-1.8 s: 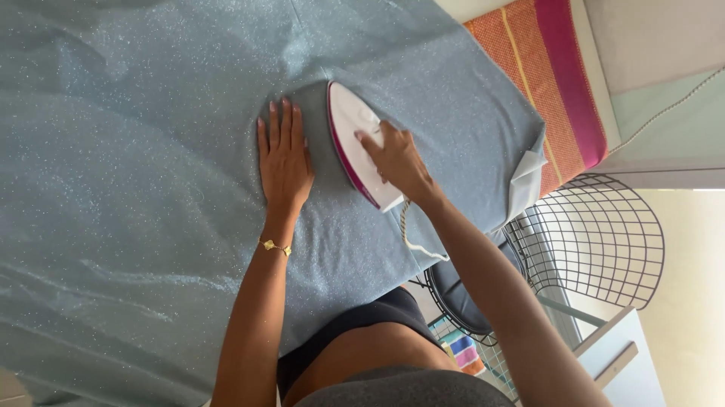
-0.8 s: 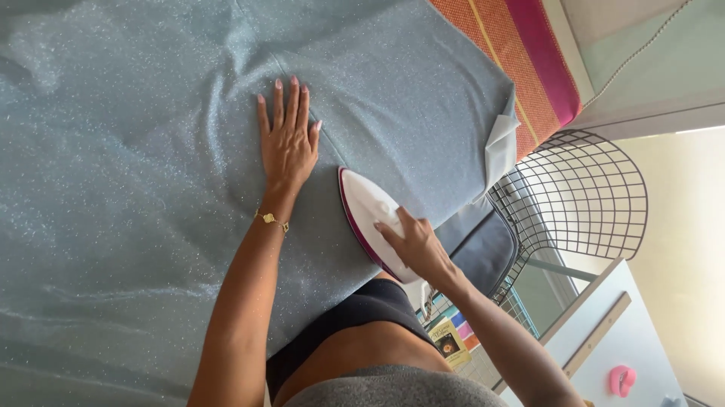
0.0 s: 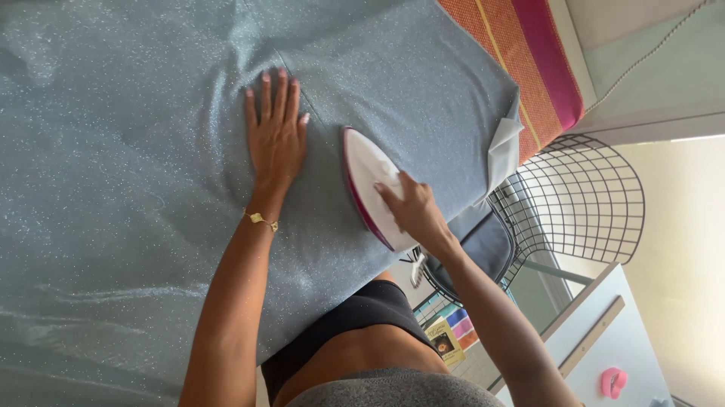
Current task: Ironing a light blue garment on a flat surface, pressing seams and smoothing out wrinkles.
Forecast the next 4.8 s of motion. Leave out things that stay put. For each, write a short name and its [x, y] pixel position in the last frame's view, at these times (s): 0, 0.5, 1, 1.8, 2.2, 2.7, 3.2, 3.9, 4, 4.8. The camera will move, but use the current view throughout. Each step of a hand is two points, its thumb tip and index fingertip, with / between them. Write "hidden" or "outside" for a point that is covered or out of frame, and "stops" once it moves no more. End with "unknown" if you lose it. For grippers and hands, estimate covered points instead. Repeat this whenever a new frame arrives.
white and magenta iron: [377, 190] [328, 126] [332, 164] [456, 201] [554, 58] [551, 35] stops
light blue glittery garment: [204, 164] [204, 164] [204, 164] [204, 164] [204, 164] [204, 164] [212, 183] [215, 199] [208, 201] [207, 228]
left hand: [305, 113]/[293, 77] [258, 115]/[238, 83] [258, 113]/[239, 80] [259, 117]/[242, 85] [221, 240]/[188, 230] [151, 295]/[99, 334] [137, 318]/[142, 315] [217, 265]/[219, 266] [215, 280]/[216, 278] outside
right hand: [373, 194]/[383, 200] [321, 123]/[337, 123] [328, 156]/[346, 149] [479, 214]/[469, 191] [564, 52]/[569, 56] [506, 11]/[520, 22] [472, 20]/[475, 23] [477, 36]/[479, 37] [483, 35]/[485, 35] [508, 180]/[510, 175]

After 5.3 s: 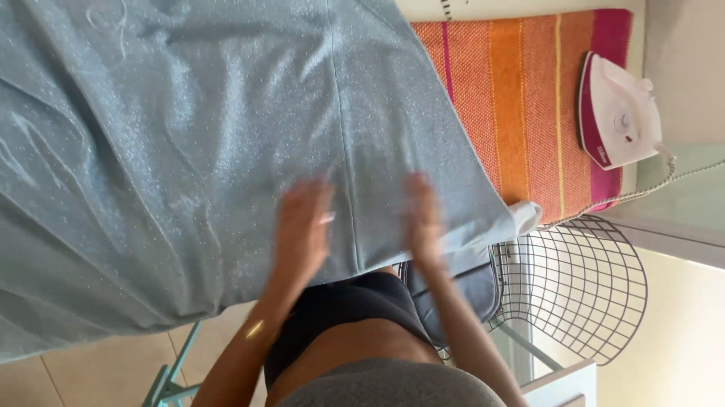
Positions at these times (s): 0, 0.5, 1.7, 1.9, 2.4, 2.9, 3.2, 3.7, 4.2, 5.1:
white and magenta iron: [617, 113] [617, 113] [412, 201] [357, 214] [368, 168] [352, 108] [350, 104] [358, 126] [361, 209] [359, 224]
left hand: [309, 226]/[318, 194] [343, 183]/[332, 148] [328, 101]/[331, 63] [320, 99]/[318, 60] [301, 93]/[313, 55] [282, 90]/[303, 54] [279, 89]/[301, 54] [283, 88]/[302, 54] [316, 90]/[316, 57] [314, 97]/[315, 62]
right hand: [417, 201]/[424, 180] [410, 179]/[424, 151] [432, 231]/[438, 208] [361, 219]/[377, 219] [360, 172]/[370, 181] [349, 99]/[357, 110] [347, 94]/[356, 106] [350, 122]/[358, 133] [366, 204]/[374, 217] [363, 223]/[373, 237]

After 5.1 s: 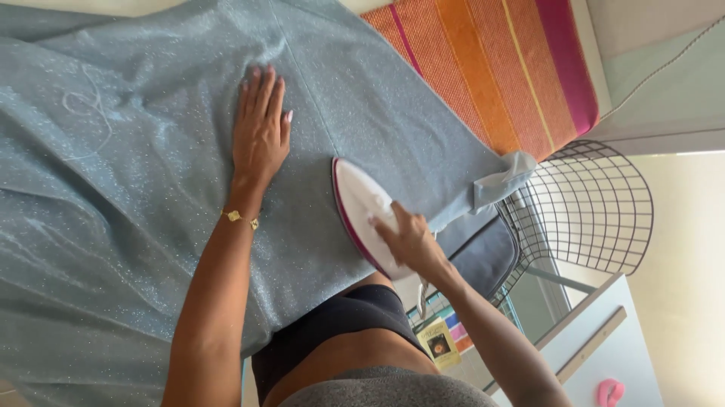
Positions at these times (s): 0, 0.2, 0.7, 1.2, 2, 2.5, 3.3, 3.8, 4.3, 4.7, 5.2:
white and magenta iron: [370, 217] [357, 186] [329, 120] [339, 126] [541, 80] stops
light blue glittery garment: [193, 187] [193, 187] [193, 187] [193, 187] [224, 192] [221, 218] [207, 205] [198, 255] [241, 252] [231, 231] [213, 236]
left hand: [289, 113]/[281, 79] [281, 131]/[270, 98] [268, 134]/[251, 105] [268, 133]/[252, 105] [208, 40]/[190, 19] [248, 158]/[250, 153] [259, 97]/[234, 87] unknown
right hand: [373, 215]/[386, 225] [356, 181]/[368, 191] [326, 106]/[338, 114] [335, 122]/[347, 122] [539, 65]/[544, 79] [391, 56]/[391, 26] [341, 86]/[351, 73] [502, 185]/[517, 173] [427, 136]/[432, 124] [373, 103]/[374, 87] [368, 205]/[364, 181]

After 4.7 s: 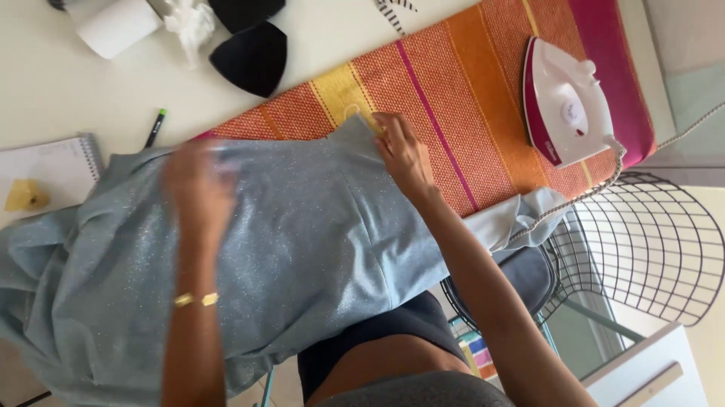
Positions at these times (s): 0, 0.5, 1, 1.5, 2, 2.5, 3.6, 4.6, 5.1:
light blue glittery garment: [238, 260] [225, 261] [225, 250] [225, 251] [217, 250] [216, 250] [229, 246] stops
left hand: [223, 162]/[216, 142] [337, 152]/[325, 140] [333, 156]/[330, 133] [335, 148]/[334, 128] [331, 151]/[323, 135] [339, 142]/[335, 130] [290, 141]/[279, 135] [360, 205]/[355, 172] [332, 203]/[325, 172]
right hand: [374, 139]/[374, 124] [362, 249]/[359, 223] [358, 250]/[358, 218] [357, 250]/[357, 218] [335, 221]/[338, 183] [324, 212]/[330, 170] [352, 148]/[368, 125] [540, 88]/[594, 66] [572, 112]/[568, 126]

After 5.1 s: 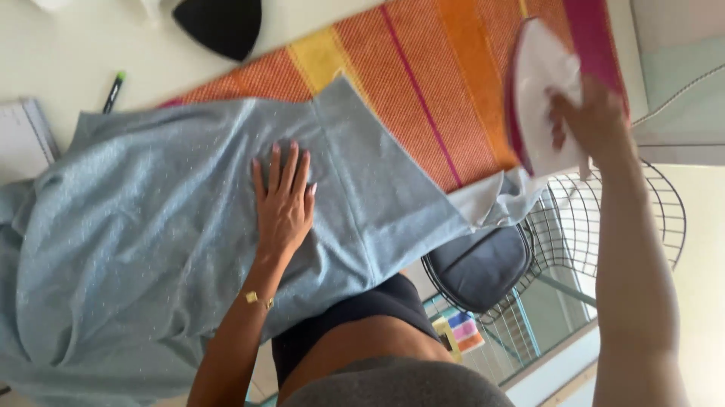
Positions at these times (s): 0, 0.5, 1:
white and magenta iron: [546, 99] [352, 187] [336, 164]
left hand: [313, 187]/[306, 154] [296, 191]/[287, 151] [295, 198]/[273, 149]
right hand: [553, 95]/[548, 108] [342, 190]/[362, 180] [336, 149]/[357, 142]

